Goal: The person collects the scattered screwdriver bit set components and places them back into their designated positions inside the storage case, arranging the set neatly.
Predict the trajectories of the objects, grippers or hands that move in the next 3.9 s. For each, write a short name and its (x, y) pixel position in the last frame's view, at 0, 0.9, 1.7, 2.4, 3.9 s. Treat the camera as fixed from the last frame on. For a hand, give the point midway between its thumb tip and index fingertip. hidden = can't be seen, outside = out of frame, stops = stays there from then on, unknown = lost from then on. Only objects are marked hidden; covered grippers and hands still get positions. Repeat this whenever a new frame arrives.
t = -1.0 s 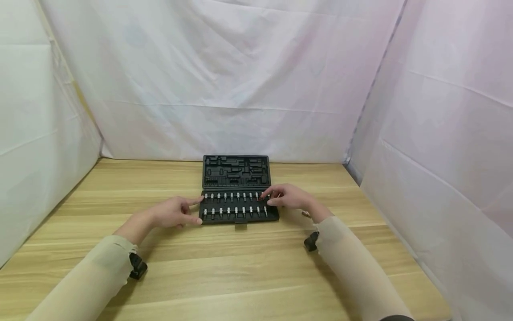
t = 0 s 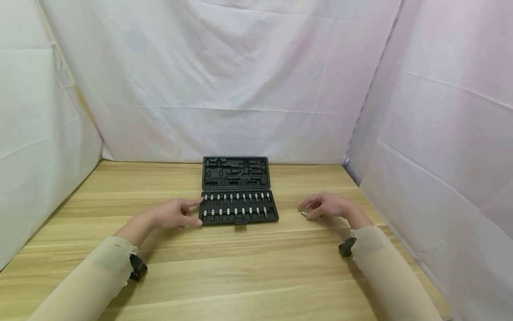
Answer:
silver socket screwdriver bit: (305, 214) (294, 202) (284, 198) (280, 199) (272, 209)
right hand: (305, 215) (294, 203) (283, 200) (281, 201) (272, 209)

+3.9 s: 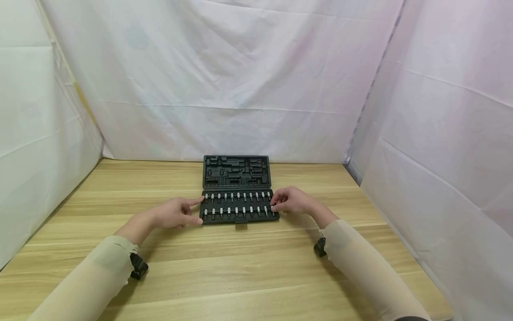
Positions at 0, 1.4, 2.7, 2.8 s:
right hand: (272, 209) (269, 206) (273, 157) (272, 156)

